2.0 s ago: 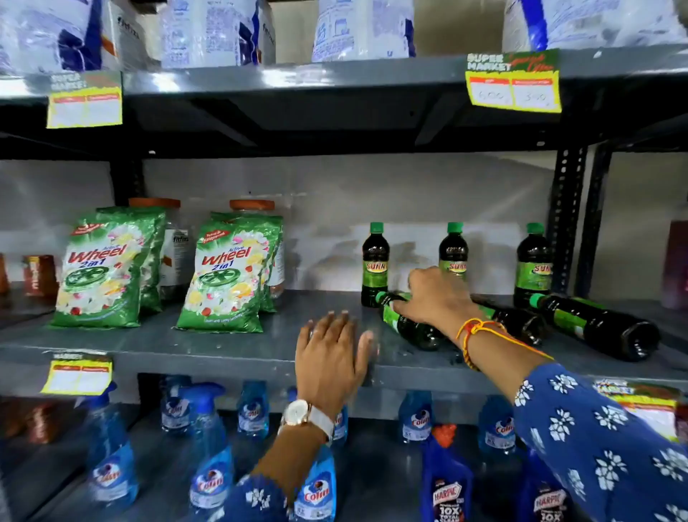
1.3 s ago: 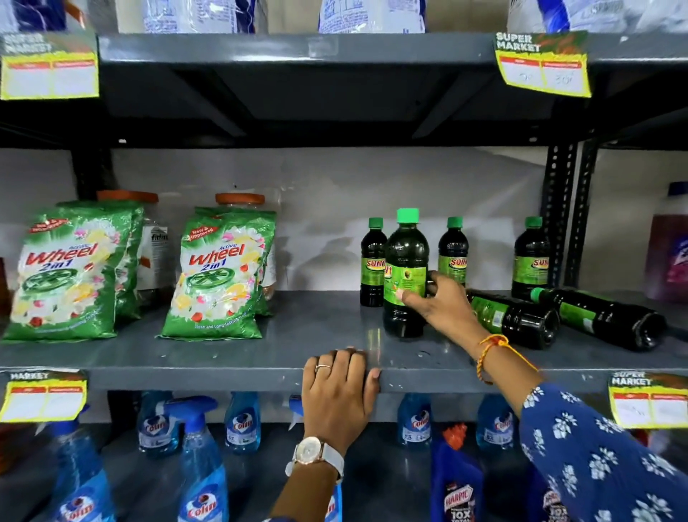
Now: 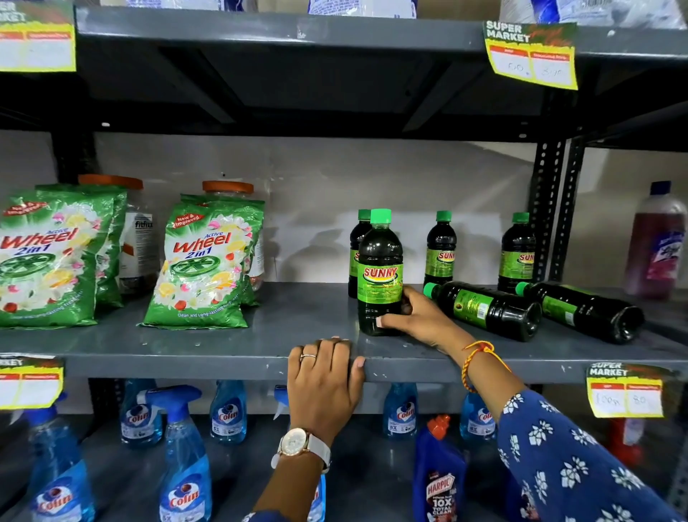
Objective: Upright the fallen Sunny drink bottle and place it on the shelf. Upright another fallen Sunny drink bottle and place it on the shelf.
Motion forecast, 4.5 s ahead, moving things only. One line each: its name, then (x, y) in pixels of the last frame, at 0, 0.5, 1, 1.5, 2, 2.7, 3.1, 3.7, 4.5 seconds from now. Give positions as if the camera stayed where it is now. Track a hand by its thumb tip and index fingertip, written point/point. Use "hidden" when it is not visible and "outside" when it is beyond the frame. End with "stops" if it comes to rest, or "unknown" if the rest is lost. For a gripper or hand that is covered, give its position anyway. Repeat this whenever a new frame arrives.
dark Sunny bottle with green cap and label: (484, 308) (484, 308) (484, 308) (484, 308) (481, 287) (481, 275) (476, 275) (481, 276) (501, 285)
left hand: (354, 350)/(340, 349) (353, 351)/(338, 353) (353, 352)/(338, 353) (467, 374)/(457, 349) (469, 348)/(450, 346) (468, 347)/(452, 343) stops
right hand: (375, 320)/(379, 293) (371, 327)/(379, 298) (378, 340)/(384, 309) (455, 268)/(479, 284) (461, 295)/(485, 283) (468, 309)/(479, 292) (470, 315)/(480, 289) (469, 320)/(474, 294) (495, 336)/(497, 311)

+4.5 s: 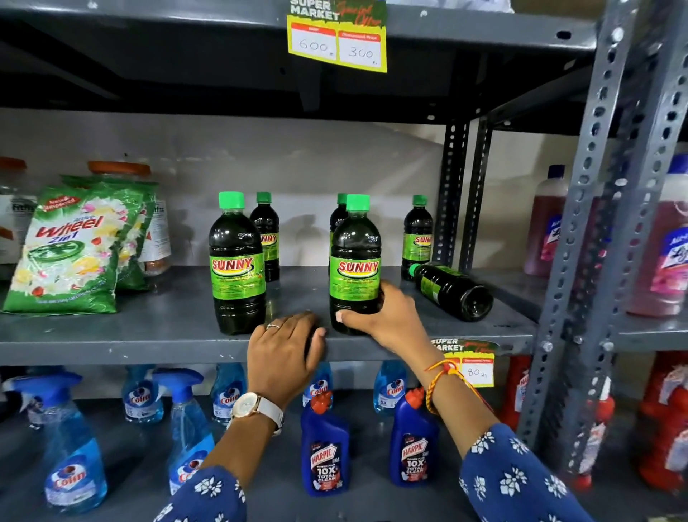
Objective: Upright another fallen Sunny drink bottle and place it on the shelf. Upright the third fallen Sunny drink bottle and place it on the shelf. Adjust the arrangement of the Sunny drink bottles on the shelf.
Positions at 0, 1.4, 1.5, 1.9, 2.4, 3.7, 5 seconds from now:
dark Sunny bottle with green cap and label: (451, 292) (451, 258) (450, 259) (450, 259) (440, 258) (461, 267) (462, 267)
left hand: (317, 325)/(311, 319) (423, 332)/(414, 331) (422, 335)/(414, 331) (424, 336)/(416, 328) (424, 336)/(416, 329) (422, 334)/(414, 338) (267, 306)/(222, 308)
right hand: (336, 316)/(351, 292) (428, 283)/(452, 256) (425, 292)/(461, 258) (430, 296)/(456, 260) (434, 296)/(450, 259) (451, 317)/(459, 288) (327, 319)/(371, 294)

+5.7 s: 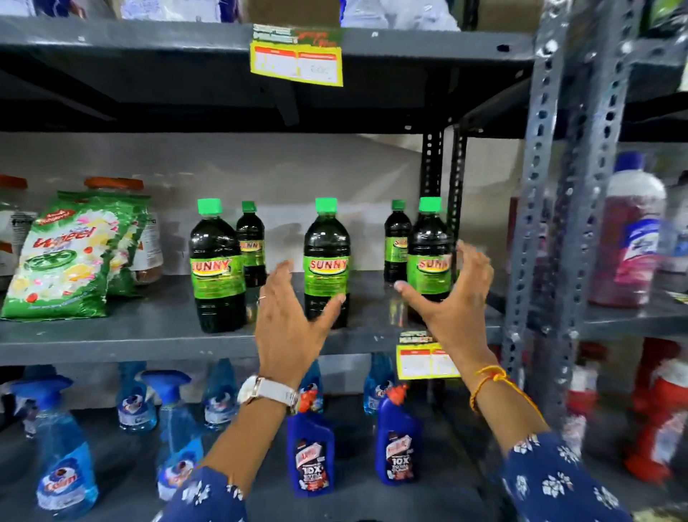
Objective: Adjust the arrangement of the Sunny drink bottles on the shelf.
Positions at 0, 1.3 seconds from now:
left hand: (341, 293)/(290, 265) (358, 303)/(300, 271)
right hand: (396, 284)/(452, 246) (415, 290)/(440, 270)

